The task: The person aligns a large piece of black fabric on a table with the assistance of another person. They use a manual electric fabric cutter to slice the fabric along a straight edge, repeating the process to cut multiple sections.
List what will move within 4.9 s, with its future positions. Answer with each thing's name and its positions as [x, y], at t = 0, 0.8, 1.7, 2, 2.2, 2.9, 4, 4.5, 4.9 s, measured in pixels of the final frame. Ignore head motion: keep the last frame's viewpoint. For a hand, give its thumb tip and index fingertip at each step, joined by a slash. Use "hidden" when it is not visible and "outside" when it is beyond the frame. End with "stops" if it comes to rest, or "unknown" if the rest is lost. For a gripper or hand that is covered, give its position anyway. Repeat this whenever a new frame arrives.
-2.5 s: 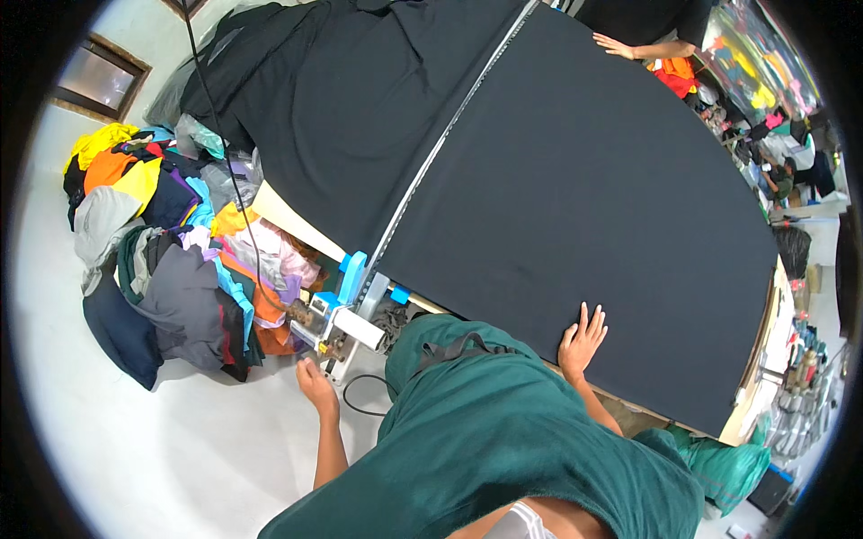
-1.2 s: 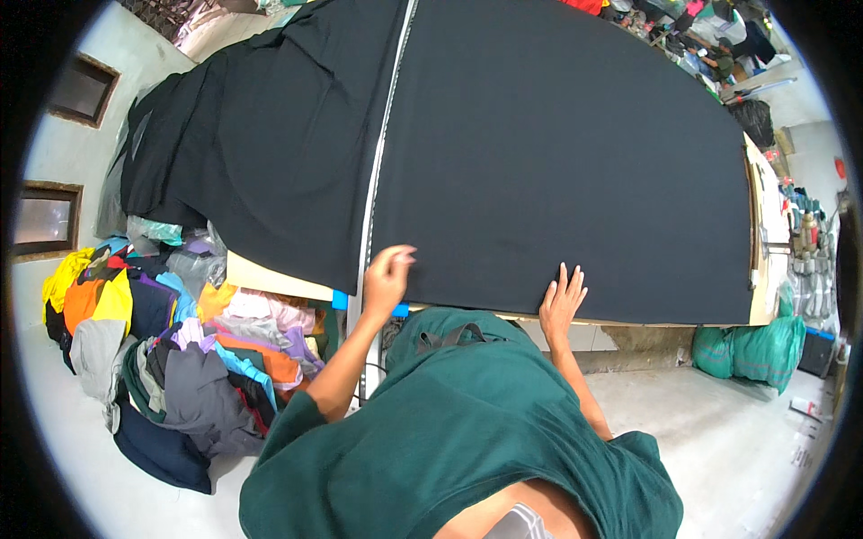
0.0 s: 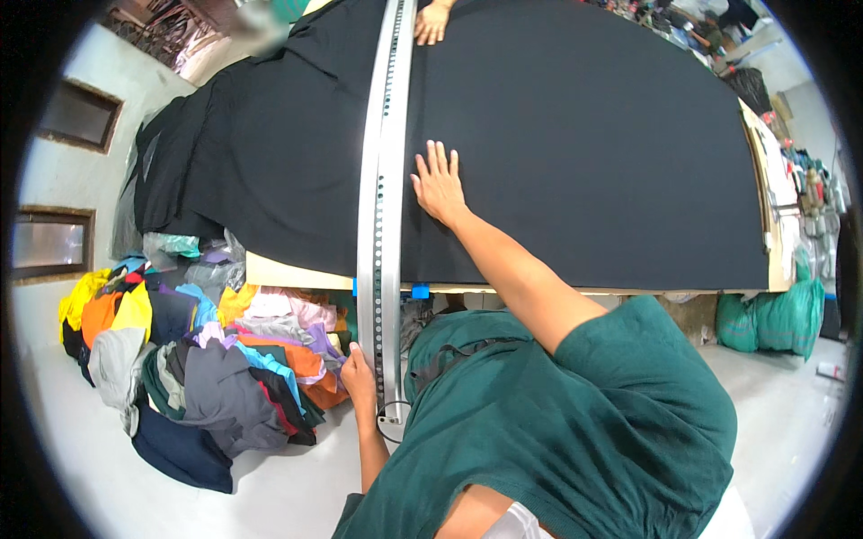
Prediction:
long metal cutter guide rail: [384, 175] [435, 295] stops
long wooden weight bar: [758, 186] [758, 186] [758, 186] [758, 186] [758, 186] [758, 184] [789, 217] stops
large black fabric sheet: [270, 155] [288, 114] [615, 89] [757, 151] [794, 181] [803, 216] [787, 222] [781, 218] [766, 203]
left hand: [353, 346]/[362, 369] [320, 247]/[312, 265] [579, 182]/[559, 191] [709, 207]/[701, 217] [753, 237]/[748, 254] [756, 253]/[749, 263] [792, 266]/[779, 278] [761, 224]/[745, 229] [781, 234]/[769, 247]
right hand: [414, 176]/[420, 154] [517, 247]/[515, 221] [710, 265]/[715, 250] [718, 268]/[721, 253] [724, 273]/[723, 264] [753, 241]/[759, 237] [787, 244]/[780, 241] [803, 254]/[796, 245] [791, 241]/[786, 237]

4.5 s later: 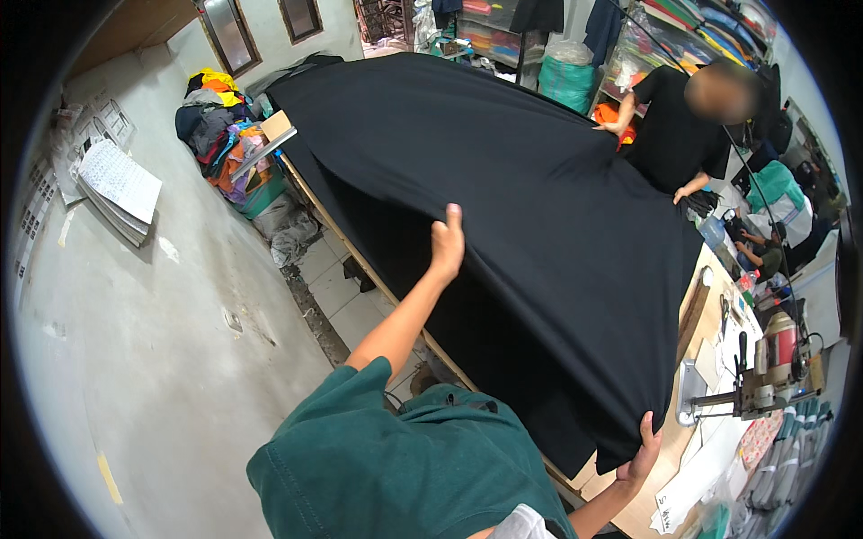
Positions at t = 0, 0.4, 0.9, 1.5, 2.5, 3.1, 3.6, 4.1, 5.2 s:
large black fabric sheet: [499, 202] [493, 200] [522, 240] [527, 248] [523, 260] [517, 266] [516, 273] [513, 276] [511, 264]
left hand: [455, 204]/[459, 233] [535, 270]/[510, 296] [424, 251]/[427, 268] [438, 229]/[447, 235] [401, 275]/[399, 287] [388, 260]/[395, 271] [387, 256]/[391, 274] [385, 274]/[390, 286] [528, 360]/[526, 343]
right hand: [653, 411]/[650, 396] [649, 395]/[647, 393] [588, 430]/[593, 435] [569, 435]/[567, 446] [582, 472]/[580, 477] [598, 473]/[607, 471] [604, 469]/[615, 463] [584, 468]/[594, 465] [582, 406]/[598, 392]

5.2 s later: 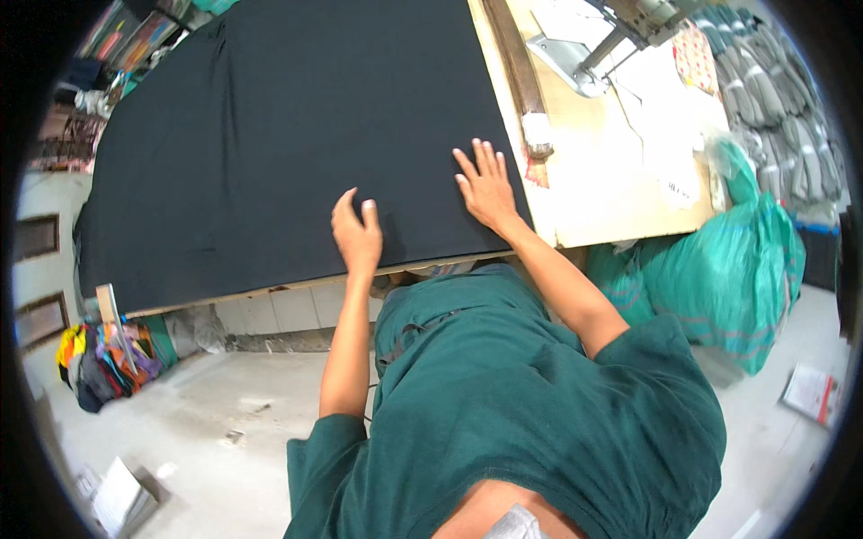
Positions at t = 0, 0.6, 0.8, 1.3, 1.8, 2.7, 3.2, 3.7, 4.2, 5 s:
long wooden weight bar: [518, 65] [513, 39] [511, 39] [474, 25] [386, 70] stops
large black fabric sheet: [317, 141] [317, 141] [317, 141] [317, 141] [317, 141] [317, 141] [207, 178] [207, 173] [194, 183] [199, 200]
right hand: [464, 178]/[464, 152] [517, 137]/[514, 106] [516, 134]/[512, 104] [483, 112]/[480, 74] [444, 122]/[448, 96] [221, 249]/[226, 249] [210, 243]/[216, 236] [193, 269]/[191, 260] [175, 304]/[172, 296] [185, 296]/[185, 290]

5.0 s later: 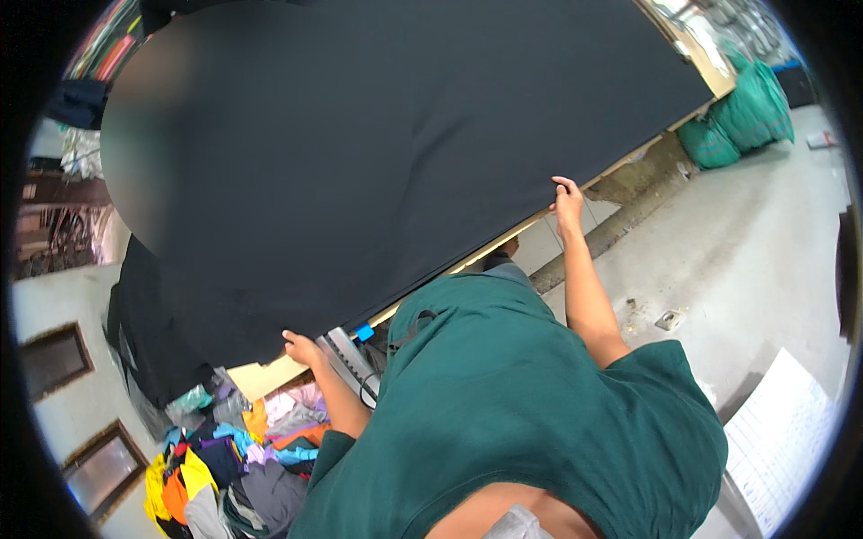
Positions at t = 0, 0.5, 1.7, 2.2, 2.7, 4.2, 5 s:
large black fabric sheet: [391, 148] [379, 160] [388, 151] [417, 129] [461, 103] [410, 106] [410, 106]
left hand: [282, 331]/[297, 339] [275, 366]/[276, 372] [285, 360]/[289, 363] [298, 307]/[285, 315] [346, 289]/[323, 296] [442, 201]/[415, 195] [442, 216]/[428, 201]
right hand: [559, 183]/[553, 177] [557, 188]/[557, 187] [552, 190]/[552, 187] [561, 186]/[553, 184] [605, 145]/[599, 144] [643, 168]/[643, 172] [504, 156]/[499, 151]

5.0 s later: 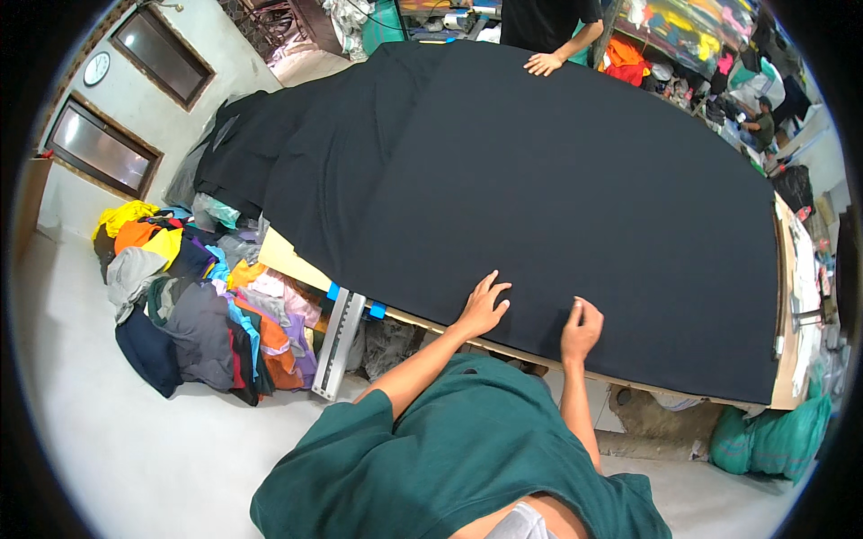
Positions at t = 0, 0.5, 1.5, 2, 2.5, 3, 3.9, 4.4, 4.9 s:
electric fabric cutter with blue handle: [524, 35] [524, 35] [323, 282] [421, 99] hidden hidden hidden hidden hidden
long metal cutter guide rail: [338, 342] [338, 342] [338, 342] [338, 342] [338, 342] [368, 257] [376, 262] stops
left hand: [505, 301]/[507, 283] [410, 243]/[411, 229] [320, 347]/[322, 343] [421, 134]/[413, 112] [371, 263]/[376, 254] [324, 337]/[332, 355] [361, 372]/[359, 369] [466, 364]/[461, 358] [564, 422]/[557, 414]
right hand: [581, 305]/[581, 299] [537, 298]/[549, 281] [541, 301]/[550, 283] [541, 303]/[550, 284] [498, 266]/[500, 248] [397, 277]/[393, 255] [476, 382]/[477, 377] [519, 400]/[525, 399] [615, 426]/[615, 422]

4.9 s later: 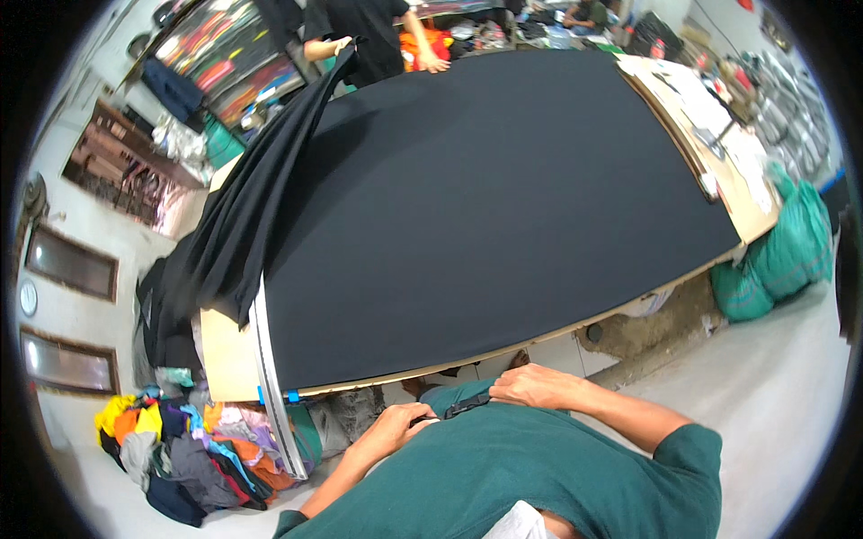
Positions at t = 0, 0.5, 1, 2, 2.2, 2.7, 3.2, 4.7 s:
long wooden weight bar: [672, 129] [672, 129] [672, 129] [684, 128] [685, 126] [692, 120] stops
large black fabric sheet: [243, 216] [243, 216] [243, 216] [243, 216] [243, 216] [243, 216] [243, 216] [636, 146]
left hand: [434, 423]/[431, 418] [557, 387]/[550, 387] [664, 303]/[653, 314] [681, 233]/[677, 244] [671, 244]/[669, 253] [672, 225]/[672, 233] [670, 231]/[669, 239] [607, 247]/[598, 243]
right hand: [497, 403]/[502, 397] [596, 390]/[590, 386] [700, 245]/[692, 241] [696, 191]/[709, 182] [696, 185]/[706, 178] [703, 184]/[699, 176] [686, 173]/[679, 167] [707, 180]/[705, 186]

